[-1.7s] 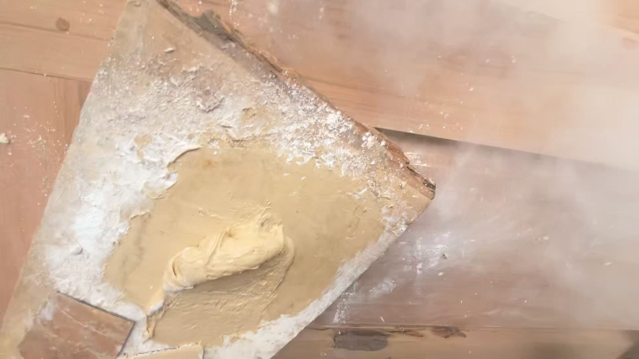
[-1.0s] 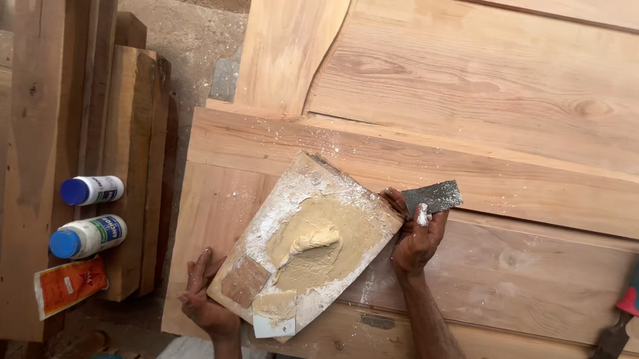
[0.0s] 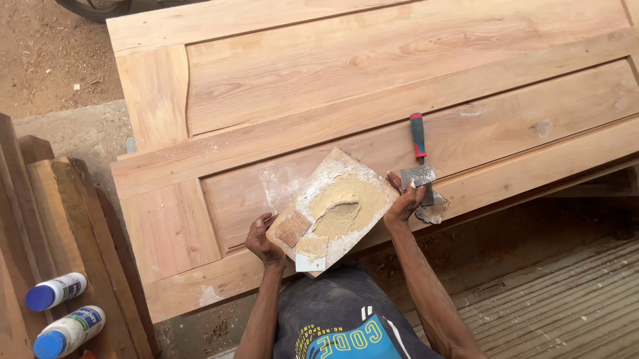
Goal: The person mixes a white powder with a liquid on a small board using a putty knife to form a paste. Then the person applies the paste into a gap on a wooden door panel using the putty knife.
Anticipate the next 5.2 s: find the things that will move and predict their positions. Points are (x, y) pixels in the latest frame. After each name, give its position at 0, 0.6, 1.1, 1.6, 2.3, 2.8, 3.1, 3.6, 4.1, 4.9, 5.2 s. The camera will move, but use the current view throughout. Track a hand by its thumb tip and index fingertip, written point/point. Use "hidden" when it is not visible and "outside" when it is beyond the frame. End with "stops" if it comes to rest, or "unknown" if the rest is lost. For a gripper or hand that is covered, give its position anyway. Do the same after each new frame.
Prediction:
wooden mixing board with paste: (333, 210) (396, 172) (406, 169) (420, 168) stops
grey metal scraper blade: (417, 177) (424, 153) (415, 166) (437, 161) (437, 161) (437, 161) (437, 161) (437, 161) (437, 161) hidden hidden
small rusty brown putty scraper: (293, 228) (293, 228) (293, 228) (309, 191) (327, 201) (372, 191) (365, 196) (441, 207) (399, 244) (366, 278) (369, 281)
chisel with red and green handle: (420, 158) (420, 158) (420, 158) (420, 158) (420, 158) (420, 158) (420, 158) (420, 158) (430, 113) (447, 91) (450, 79)
paste-stained flat scrap: (432, 207) (432, 207) (432, 207) (432, 207) (432, 207) (432, 207) (432, 207) (432, 207) (432, 207) (494, 120) (488, 110)
left hand: (259, 223)/(269, 215) (289, 197)/(300, 195) (338, 208)/(325, 196) (334, 193)/(326, 184) (353, 197)/(351, 198) (378, 228)/(342, 192) (375, 231)/(343, 190) (371, 198)/(367, 167) (427, 135)/(420, 138) (441, 127)/(458, 107) (437, 120)/(442, 103)
right hand: (411, 181)/(413, 175) (413, 162)/(412, 159) (411, 175)/(416, 169) (408, 197)/(408, 191) (376, 209)/(375, 200) (406, 196)/(399, 187) (401, 196)/(397, 193) (477, 203)/(475, 200) (463, 242)/(459, 239) (448, 275)/(445, 272) (457, 277)/(453, 272)

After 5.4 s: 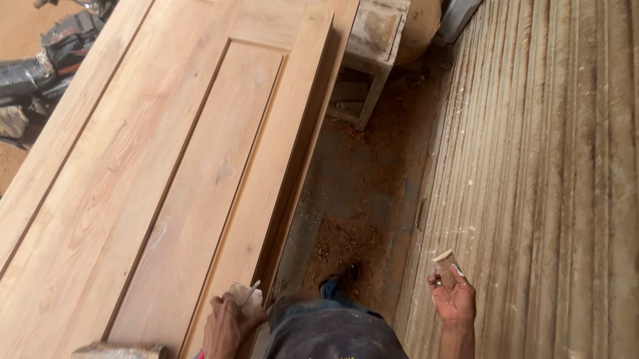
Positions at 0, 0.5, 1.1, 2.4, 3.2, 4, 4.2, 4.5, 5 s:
small rusty brown putty scraper: (447, 268) (486, 138) (516, 103) (332, 50) (334, 24) (346, 15) (345, 12) (348, 16) (340, 53)
chisel with red and green handle: (225, 321) (365, 61) outside hidden hidden hidden hidden hidden hidden
paste-stained flat scrap: (246, 298) (391, 12) outside hidden hidden hidden hidden hidden hidden
left hand: (271, 316)/(237, 302) (396, 54)/(368, 55) (408, 9)/outside (280, 138)/(268, 161) (287, 151)/(271, 174) stops
right hand: (455, 267)/(449, 262) (492, 128)/(483, 127) (515, 87)/(505, 89) (340, 45)/(325, 51) (339, 16)/(324, 25) (345, 13)/(333, 18) (347, 9)/(333, 17) (348, 8)/(337, 13) (344, 52)/(337, 50)

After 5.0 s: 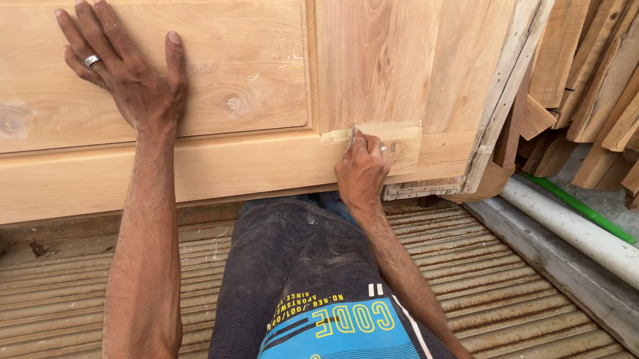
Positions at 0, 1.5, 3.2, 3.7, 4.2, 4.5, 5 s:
small rusty brown putty scraper: (353, 140) (386, 148) (431, 122) (431, 153) (392, 133) (393, 118) (408, 145)
left hand: (173, 45)/(99, 4) (185, 50)/(104, 10) unknown
right hand: (354, 146)/(360, 134) (391, 155)/(384, 137) (461, 124)/(432, 121) (429, 153)/(429, 141) (393, 141)/(396, 137) (382, 138)/(392, 120) (430, 216)/(431, 188)

